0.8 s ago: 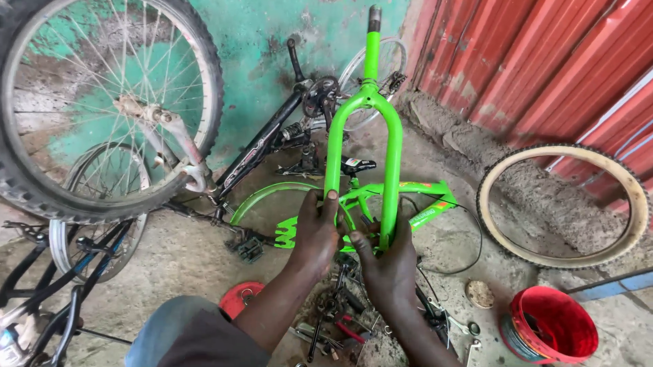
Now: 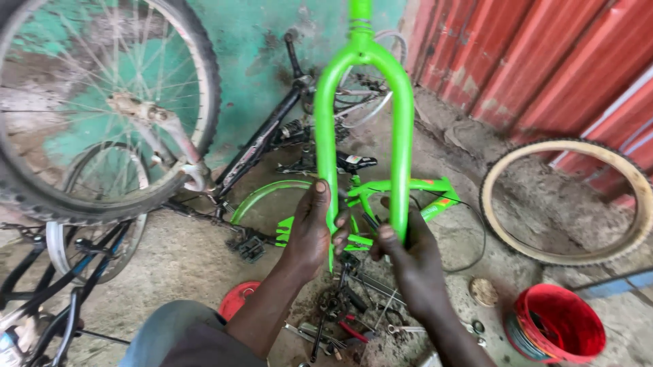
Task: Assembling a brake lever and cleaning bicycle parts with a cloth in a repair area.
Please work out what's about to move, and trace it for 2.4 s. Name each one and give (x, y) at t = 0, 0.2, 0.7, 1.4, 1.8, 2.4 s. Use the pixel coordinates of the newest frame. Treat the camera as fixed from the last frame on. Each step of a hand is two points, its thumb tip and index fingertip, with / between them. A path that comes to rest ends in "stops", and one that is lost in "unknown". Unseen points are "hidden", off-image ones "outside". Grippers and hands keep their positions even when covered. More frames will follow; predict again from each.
bright green bicycle fork: (362, 51) (394, 72) (377, 143) (348, 231) (358, 209) (363, 218)
left hand: (319, 188)/(340, 200) (327, 197)/(359, 191) (340, 192)/(350, 187) (348, 246)/(351, 226) (340, 219)/(335, 196) (381, 244)/(377, 222)
right hand: (386, 226)/(383, 205) (414, 216)/(386, 219) (374, 244)/(373, 243) (384, 250)/(401, 250) (377, 259)/(389, 262) (403, 253)/(407, 237)

